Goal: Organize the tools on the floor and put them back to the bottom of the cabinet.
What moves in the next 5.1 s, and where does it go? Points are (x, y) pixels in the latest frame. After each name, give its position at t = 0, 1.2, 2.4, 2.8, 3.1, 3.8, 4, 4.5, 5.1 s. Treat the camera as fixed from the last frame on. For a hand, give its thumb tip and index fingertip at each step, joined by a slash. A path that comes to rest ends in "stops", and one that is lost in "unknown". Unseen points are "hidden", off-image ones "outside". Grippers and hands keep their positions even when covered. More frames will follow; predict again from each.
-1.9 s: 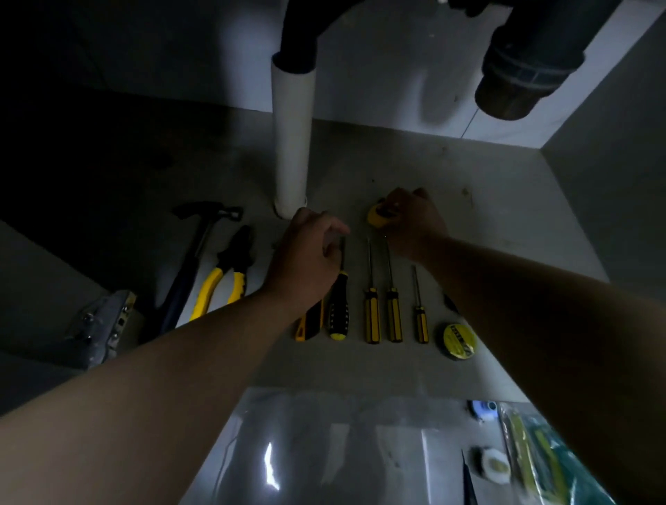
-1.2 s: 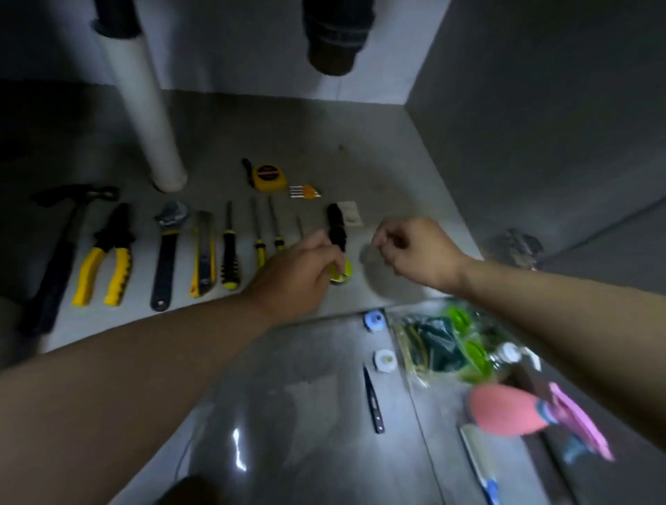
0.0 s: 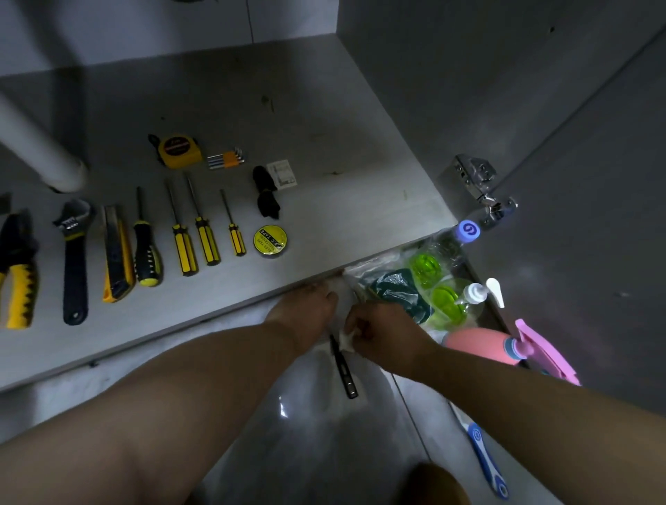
small blue plastic part: hidden (222, 212) (330, 154) (303, 164) (253, 187) (247, 183) stops
small white plastic part: hidden (307, 233) (312, 234) (312, 234) (312, 234) (307, 232) (277, 233) (269, 235) (260, 238)
yellow tape roll: (271, 241) (271, 241) (271, 241) (271, 241) (271, 241) (277, 238) (229, 181) (285, 197) (294, 233)
black strap with white tag: (265, 192) (265, 192) (270, 168) (282, 173) (282, 173) (282, 173) (282, 173) (282, 173) (274, 175)
left hand: (318, 308)/(331, 296) (212, 201)/(209, 207) (285, 190)/(283, 171) (245, 170)/(253, 162) (196, 178)/(210, 168) (282, 241)/(281, 217) (243, 189)/(227, 161) (295, 214)/(290, 181) (254, 197)/(261, 184)
right hand: (365, 340)/(351, 336) (309, 226)/(301, 218) (325, 146)/(341, 147) (303, 162)/(311, 159) (248, 179)/(258, 175) (311, 226)/(302, 226) (282, 225)/(273, 224) (326, 187)/(319, 187) (292, 187)/(283, 190)

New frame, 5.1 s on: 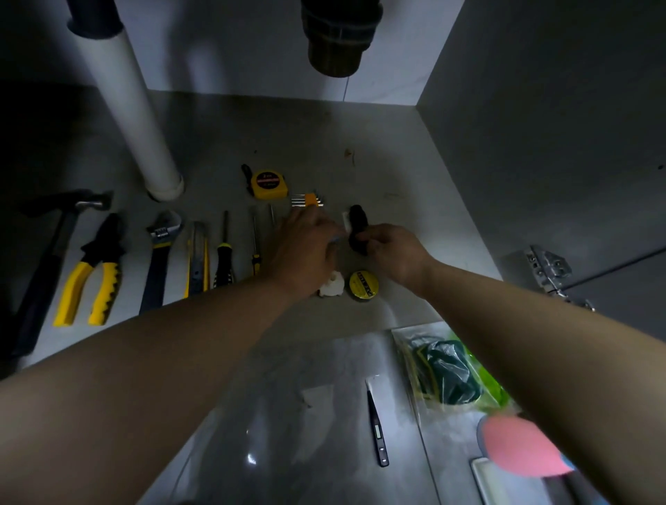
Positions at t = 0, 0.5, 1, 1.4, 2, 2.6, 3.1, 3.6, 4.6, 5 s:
black tester pen: (377, 428) (377, 428) (368, 425) (345, 412) (335, 251) (337, 253) (316, 267) (357, 260) (301, 260) (300, 260)
yellow and black utility knife: (197, 261) (197, 261) (197, 261) (197, 261) (197, 261) (197, 261) (197, 261) (188, 271) (201, 249) (177, 240)
left hand: (337, 245)/(342, 233) (322, 247)/(332, 226) (305, 271)/(315, 258) (284, 277)/(303, 251) (307, 286)/(311, 258) (302, 295)/(305, 246) (274, 309)/(265, 244) (310, 295)/(305, 250) (193, 273)/(210, 229) (185, 269)/(188, 253)
right hand: (371, 242)/(358, 241) (398, 263)/(386, 268) (376, 434)/(376, 419) (346, 437)/(358, 424) (335, 275)/(348, 275) (334, 274)/(350, 277) (322, 288)/(329, 287) (356, 278)/(364, 279) (305, 283)/(308, 283) (304, 284)/(307, 285)

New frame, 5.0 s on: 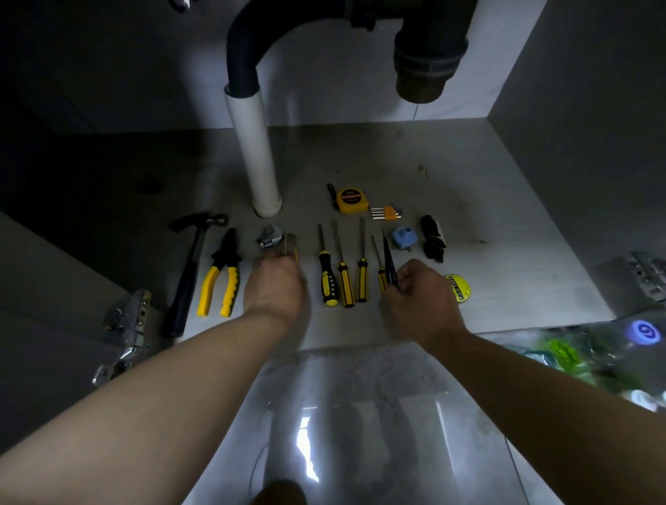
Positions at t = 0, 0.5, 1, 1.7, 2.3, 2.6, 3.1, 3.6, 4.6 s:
yellow and black utility knife: (290, 248) (292, 247) (292, 247) (292, 247) (288, 280) (291, 273) (290, 262) stops
black-handled screwdriver: (327, 273) (325, 274) (312, 275) (311, 246) (307, 273) (310, 273) (318, 275) (311, 274) (309, 237)
left hand: (290, 273)/(290, 260) (344, 297)/(336, 263) (327, 296)/(321, 273) (350, 310)/(345, 252) (298, 309)/(305, 274) (296, 305)/(307, 267) (316, 309)/(317, 251) (320, 302)/(318, 262) (349, 301)/(341, 255)
right hand: (392, 288)/(396, 288) (387, 291)/(391, 292) (384, 288)/(391, 285) (362, 280)/(364, 266) (308, 301)/(303, 270) (313, 294)/(305, 273) (341, 290)/(338, 278) (361, 285)/(357, 276) (384, 280)/(380, 266)

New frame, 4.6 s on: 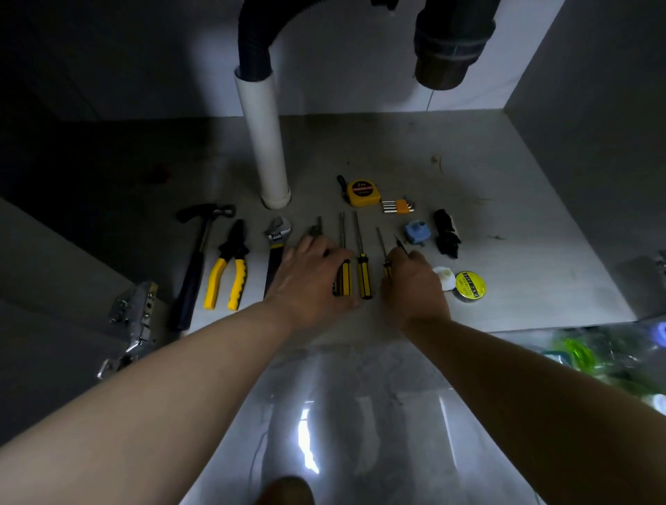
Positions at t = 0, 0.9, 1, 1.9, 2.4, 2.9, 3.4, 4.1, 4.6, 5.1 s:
black tester pen: (403, 249) (395, 254) (395, 255) stops
black-handled screwdriver: (319, 229) (324, 268) (325, 269) (326, 264) stops
blue and white scrub brush: hidden hidden hidden hidden hidden outside outside (660, 382) (515, 271) (580, 298)
left hand: (360, 296)/(352, 248) (339, 296)/(341, 251) (347, 296)/(344, 250) (393, 279)/(392, 264) (387, 283)/(383, 269) (572, 387)/(566, 368) (566, 494)/(569, 480) (512, 352)/(514, 344) (435, 329)/(453, 324) (561, 388)/(543, 384)
right hand: (396, 275)/(392, 261) (402, 297)/(394, 271) (404, 300)/(398, 272) (409, 306)/(395, 274) (415, 304)/(397, 273) outside/(646, 434) outside (574, 383)/(601, 392) (484, 282)/(500, 283) outside

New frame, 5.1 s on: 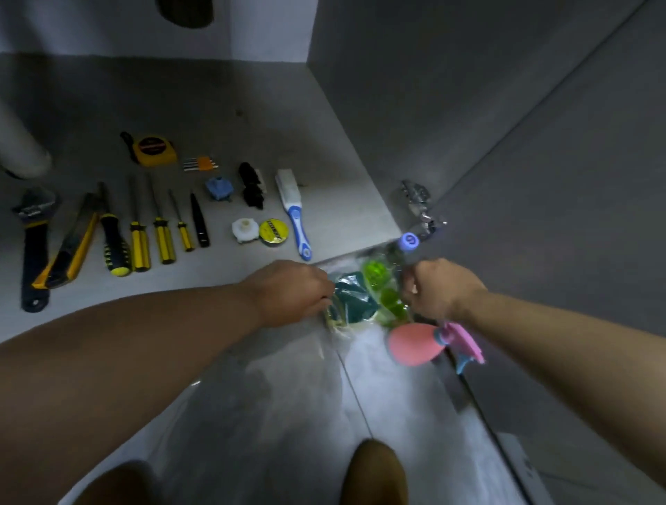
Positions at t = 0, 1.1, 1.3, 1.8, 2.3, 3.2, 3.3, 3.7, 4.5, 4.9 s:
pink spray bottle: (425, 343) (333, 260) (308, 247) (298, 207) (252, 175) (300, 176) (302, 173) (329, 133) (318, 150) (316, 148)
pump bottle of green soap: (393, 303) (397, 301) (396, 302) (382, 260) (358, 149) (354, 161) stops
left hand: (335, 297)/(328, 298) (362, 290)/(338, 249) (333, 276)/(311, 236) (322, 233)/(289, 190) (269, 184)/(232, 162) (326, 193)/(290, 159) (328, 192)/(290, 158) (315, 165)/(290, 153) (271, 186)/(274, 173) (277, 192)/(278, 175)
right hand: (407, 294)/(414, 292) (424, 290)/(425, 276) (418, 296)/(409, 290) (422, 196)/(421, 209) (386, 105)/(379, 107) (298, 80)/(307, 111) (300, 97)/(306, 109) (348, 52)/(350, 48) (335, 98)/(339, 92) (359, 133)/(374, 102)

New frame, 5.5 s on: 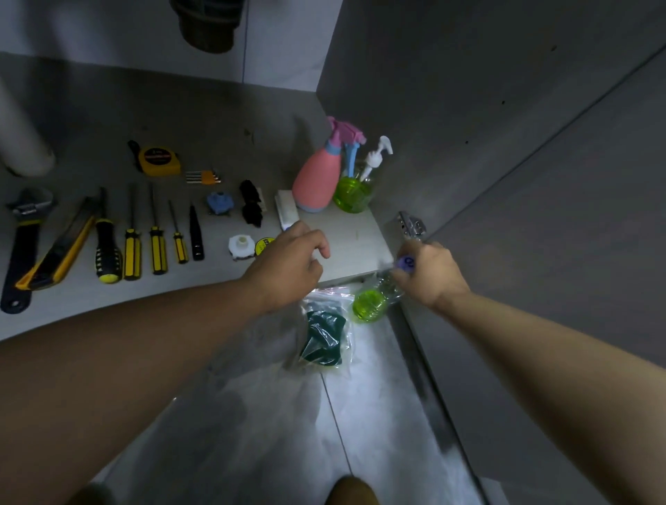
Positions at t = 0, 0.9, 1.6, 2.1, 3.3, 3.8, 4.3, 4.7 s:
clear bottle with blue cap: (382, 292) (380, 218) (385, 215) (385, 215) hidden hidden hidden hidden
bunch of wrapped sponges: (324, 333) (327, 334) (321, 336) (400, 335) hidden (594, 200) (599, 198) hidden
left hand: (312, 264)/(327, 257) (319, 317)/(305, 328) (312, 339)/(304, 340) (366, 313)/(378, 323) unknown
right hand: (398, 268)/(400, 263) (409, 181)/(401, 170) (328, 334)/(345, 331) (421, 346)/(391, 343) unknown

